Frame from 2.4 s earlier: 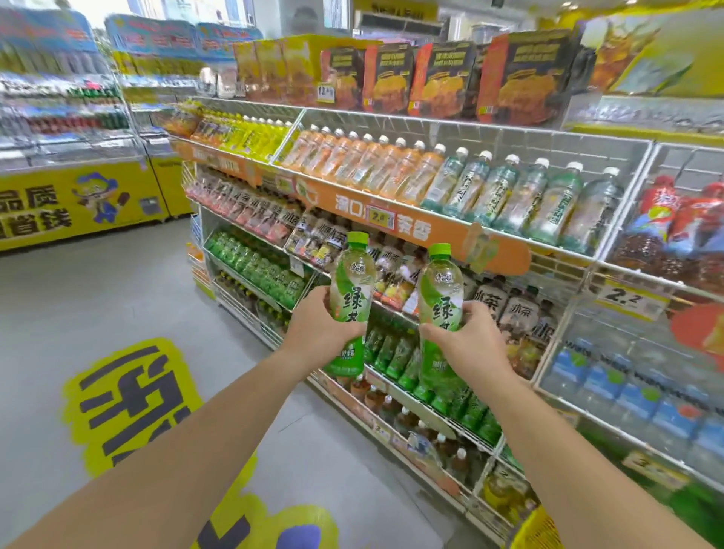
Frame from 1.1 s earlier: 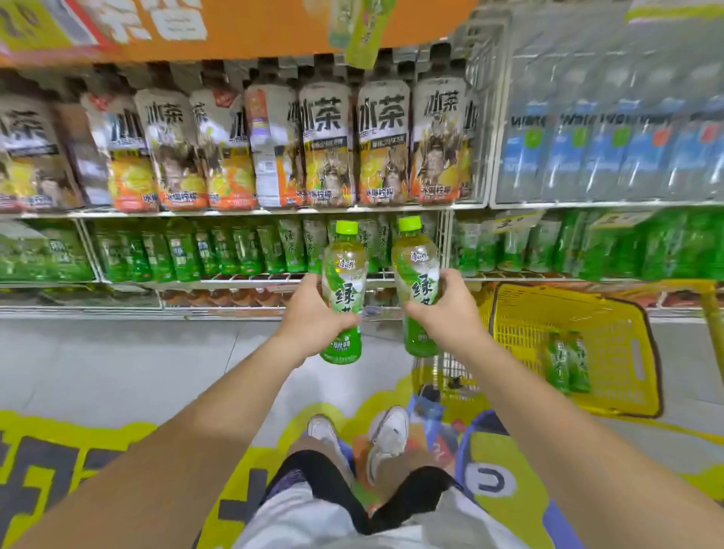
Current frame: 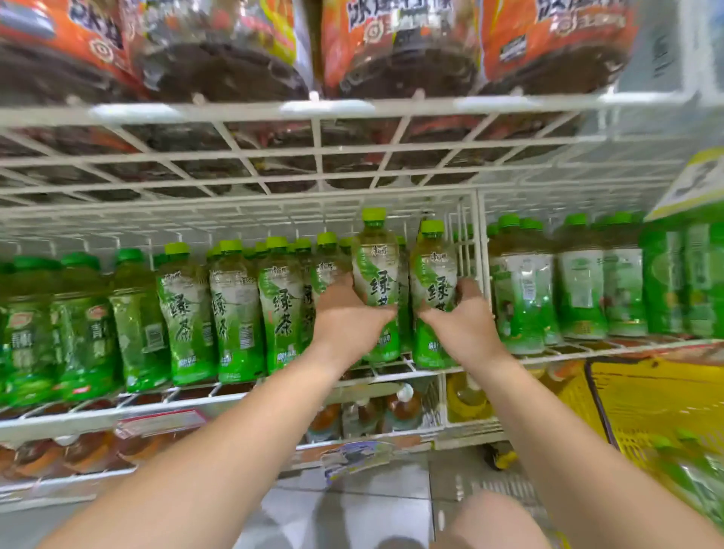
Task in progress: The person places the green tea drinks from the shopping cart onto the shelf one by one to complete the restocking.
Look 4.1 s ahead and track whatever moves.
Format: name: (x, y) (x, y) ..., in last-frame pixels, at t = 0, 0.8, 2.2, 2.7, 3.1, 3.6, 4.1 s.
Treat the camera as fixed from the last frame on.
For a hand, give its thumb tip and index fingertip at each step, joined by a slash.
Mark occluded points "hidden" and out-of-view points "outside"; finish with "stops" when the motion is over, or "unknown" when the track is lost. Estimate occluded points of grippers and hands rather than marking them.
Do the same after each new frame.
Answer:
green tea bottle with lime cap: (377, 285) (382, 297) stops
left hand: (397, 308)/(368, 288) (398, 312)/(373, 304) (378, 388)/(368, 344) (359, 427)/(345, 364) (396, 452)/(354, 331) unknown
right hand: (419, 307)/(445, 288) (414, 308)/(439, 285) (421, 357)/(448, 329) (421, 422)/(436, 382) (488, 473)/(499, 376) unknown

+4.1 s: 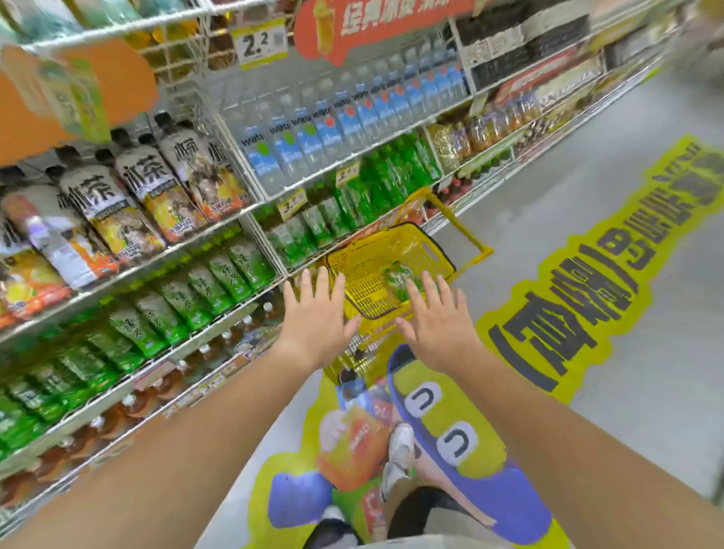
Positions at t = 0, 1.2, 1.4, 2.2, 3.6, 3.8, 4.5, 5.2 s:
green tea bottle with lime cap: (395, 284) (395, 284) (395, 284) (395, 284) (383, 273) (385, 255) (413, 143) (376, 79)
green tea bottle with lime cap: (408, 278) (408, 278) (408, 278) (408, 278) (408, 263) (413, 243) (449, 142) (413, 55)
left hand: (359, 312)/(339, 270) (441, 199)/(413, 178) (424, 201)/(398, 185) (406, 280)/(389, 270) (399, 275)/(384, 276) (402, 258)/(388, 260) (433, 155)/(423, 144) (417, 80)/(387, 91)
right hand: (399, 320)/(414, 293) (471, 194)/(464, 179) (451, 205)/(449, 199) (410, 268)/(405, 257) (409, 267)/(410, 267) (415, 246)/(418, 244) (454, 145)/(455, 142) (438, 56)/(413, 64)

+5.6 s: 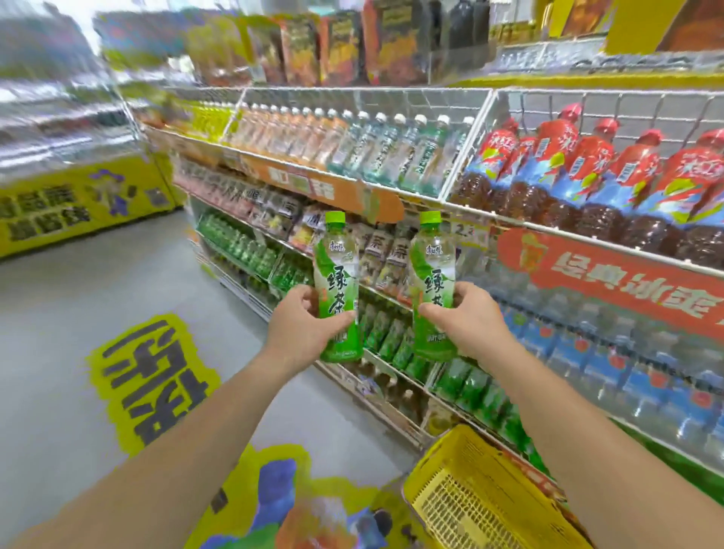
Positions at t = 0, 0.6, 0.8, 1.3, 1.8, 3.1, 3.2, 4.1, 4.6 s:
green tea bottle with lime cap: (337, 286) (185, 262) (166, 248) (212, 243) (264, 258) (343, 307) (346, 308) stops
green tea bottle with lime cap: (433, 285) (265, 251) (237, 242) (262, 249) (296, 269) (363, 317) stops
left hand: (359, 315)/(329, 304) (207, 282)/(182, 277) (183, 267)/(165, 261) (221, 259)/(213, 257) (268, 275)/(263, 270) (346, 316)/(341, 315) (349, 317)/(347, 314) (351, 321)/(351, 314) (342, 334)/(344, 314)
right hand: (412, 300)/(435, 291) (255, 266)/(268, 261) (226, 253)/(241, 255) (251, 257)/(264, 256) (288, 278)/(295, 277) (357, 318)/(375, 322) (358, 319)/(374, 323) (355, 322)/(375, 326) (345, 339)/(367, 332)

